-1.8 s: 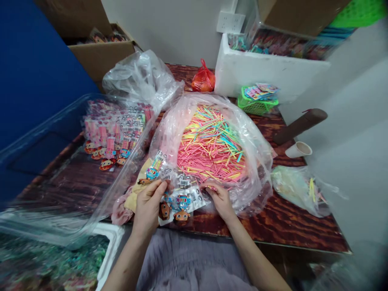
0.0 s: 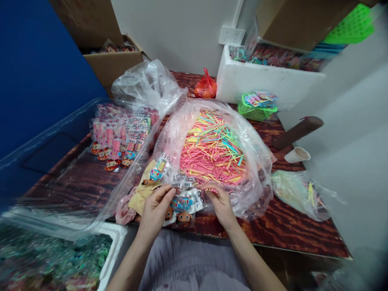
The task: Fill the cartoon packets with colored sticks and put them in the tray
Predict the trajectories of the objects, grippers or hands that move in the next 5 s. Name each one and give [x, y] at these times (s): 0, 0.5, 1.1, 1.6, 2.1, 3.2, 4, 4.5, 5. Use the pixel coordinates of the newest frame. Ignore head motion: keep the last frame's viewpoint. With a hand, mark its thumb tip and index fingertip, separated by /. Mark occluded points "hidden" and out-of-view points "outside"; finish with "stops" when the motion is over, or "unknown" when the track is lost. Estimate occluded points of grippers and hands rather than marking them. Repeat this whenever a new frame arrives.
cartoon packet: [175, 194] [176, 196] [189, 199] [189, 199] [188, 200] [157, 168] [162, 163] [158, 170] [158, 170]
bunch of pink and yellow sticks: [210, 191] [208, 193] [216, 163] [214, 172] [199, 181] hidden hidden hidden hidden
bunch of pink sticks: hidden hidden hidden hidden hidden hidden hidden [213, 185] [211, 194]
left hand: [175, 191]/[177, 190] [176, 191]/[177, 190] [192, 191]/[195, 196] [191, 193]/[195, 194] [189, 191]/[193, 189] [158, 161]/[159, 162] [167, 166]/[161, 153] [208, 168]/[205, 155] [213, 171]/[217, 174]
right hand: [207, 190]/[201, 189] [204, 193]/[198, 193] [219, 156]/[216, 157] [213, 167]/[210, 168] [206, 176]/[202, 165] [205, 173]/[201, 173] [210, 165]/[212, 168] [209, 180]/[209, 180] [211, 185]/[208, 189]

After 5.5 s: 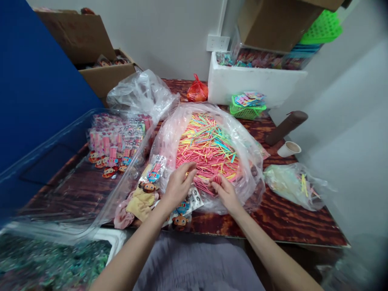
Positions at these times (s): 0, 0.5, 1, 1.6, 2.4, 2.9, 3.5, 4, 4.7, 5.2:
cartoon packet: [186, 204] [186, 204] [182, 199] [172, 194] [173, 195] [174, 198] [175, 198] [178, 203] [184, 207] [183, 206]
bunch of pink sticks: [215, 182] [216, 191] [215, 191] [215, 191] [213, 191] [213, 194] [217, 188] [213, 183] [207, 175] [192, 178]
left hand: [197, 172]/[200, 167] [184, 194]/[177, 180] [178, 189]/[180, 186] [169, 180]/[168, 188] [173, 185]/[175, 188] [174, 187]/[176, 189] [174, 189]/[176, 189] [177, 193]/[180, 192] [185, 200]/[189, 203] [185, 196]/[189, 198]
right hand: [211, 183]/[210, 183] [214, 191]/[211, 192] [212, 191]/[208, 191] [211, 191]/[206, 191] [209, 193]/[205, 192] [208, 194]/[204, 194] [215, 187]/[212, 187] [208, 187]/[204, 188] [204, 170]/[203, 170] [187, 175]/[182, 179]

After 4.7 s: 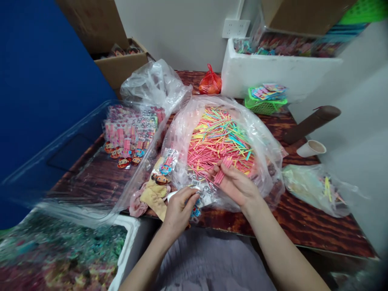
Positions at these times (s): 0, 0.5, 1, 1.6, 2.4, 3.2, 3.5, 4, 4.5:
cartoon packet: [196, 201] [196, 200] [190, 199] [169, 161] [169, 161] [167, 165] stops
bunch of pink sticks: [222, 171] [208, 173] [190, 197] hidden hidden hidden hidden hidden hidden
left hand: [198, 194]/[201, 198] [198, 190]/[201, 193] [189, 190]/[193, 187] [170, 158]/[170, 155] [179, 170]/[180, 166] [179, 177]/[183, 174] [176, 179]/[180, 176] [176, 178]/[180, 176] [180, 178]/[183, 176]
right hand: [219, 165]/[218, 165] [203, 169]/[196, 173] [195, 188]/[187, 188] [246, 172]/[242, 173] [224, 173]/[222, 173] [221, 169]/[219, 170] [214, 171]/[214, 169] [213, 172]/[210, 172] [219, 160]/[221, 162]

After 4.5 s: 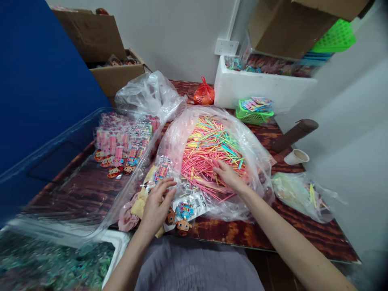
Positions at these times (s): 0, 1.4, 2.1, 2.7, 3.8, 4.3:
cartoon packet: [186, 210] [186, 210] [177, 199] [170, 193] [169, 198] [172, 195]
bunch of pink sticks: [216, 164] [222, 188] [221, 189] [218, 199] [217, 200] [216, 195]
left hand: [174, 188]/[178, 186] [185, 201]/[186, 195] [179, 194]/[180, 194] [174, 188]/[171, 193] [178, 194]/[174, 196] [176, 191]/[174, 190]
right hand: [213, 169]/[215, 171] [220, 190]/[220, 194] [217, 188]/[215, 186] [215, 200]/[210, 200] [214, 200]/[210, 202] [214, 196]/[209, 196]

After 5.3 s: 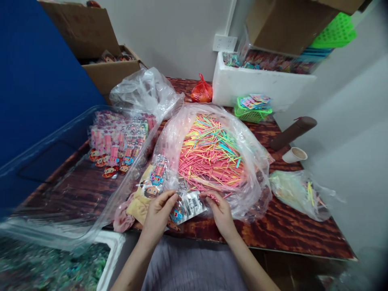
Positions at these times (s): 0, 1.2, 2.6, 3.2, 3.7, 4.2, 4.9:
cartoon packet: [175, 205] [179, 207] [189, 205] [184, 203] [178, 204] [173, 193] [158, 170]
bunch of pink sticks: [210, 196] [208, 199] [211, 175] [197, 185] [180, 192] [178, 188] hidden
left hand: [178, 196]/[179, 193] [182, 198]/[183, 196] [191, 198]/[194, 204] [185, 198]/[189, 192] [177, 199]/[180, 191] [176, 193]/[179, 187] [160, 166]/[161, 165]
right hand: [207, 196]/[201, 197] [205, 199]/[199, 198] [212, 170]/[209, 169] [199, 188]/[195, 177] [185, 199]/[179, 188] [183, 190]/[176, 187] [221, 179]/[216, 178]

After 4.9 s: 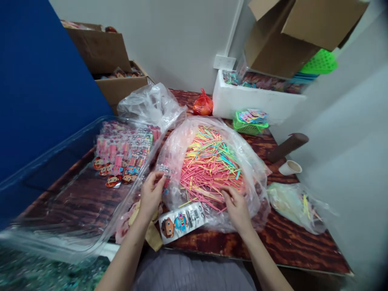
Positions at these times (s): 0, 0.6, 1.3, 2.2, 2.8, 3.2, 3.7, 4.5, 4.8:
cartoon packet: [182, 221] [182, 221] [182, 221] [182, 221] [182, 221] [182, 221] [182, 221] [182, 221] [193, 217]
bunch of pink sticks: hidden hidden hidden hidden hidden [228, 189] [216, 202] [217, 207] [216, 207]
left hand: [165, 177]/[165, 176] [161, 166]/[161, 167] [164, 174]/[161, 165] [182, 188]/[182, 182] [186, 193]/[187, 186] [193, 194]/[195, 186] [215, 200]/[220, 191] [191, 213]/[190, 202] [187, 210]/[186, 208]
right hand: [222, 191]/[217, 190] [222, 188]/[220, 187] [222, 188]/[220, 187] [221, 189]/[219, 190] [225, 186]/[226, 191] [230, 189]/[229, 194] [207, 211]/[208, 214] [214, 207]/[210, 209] [214, 207]/[210, 210]

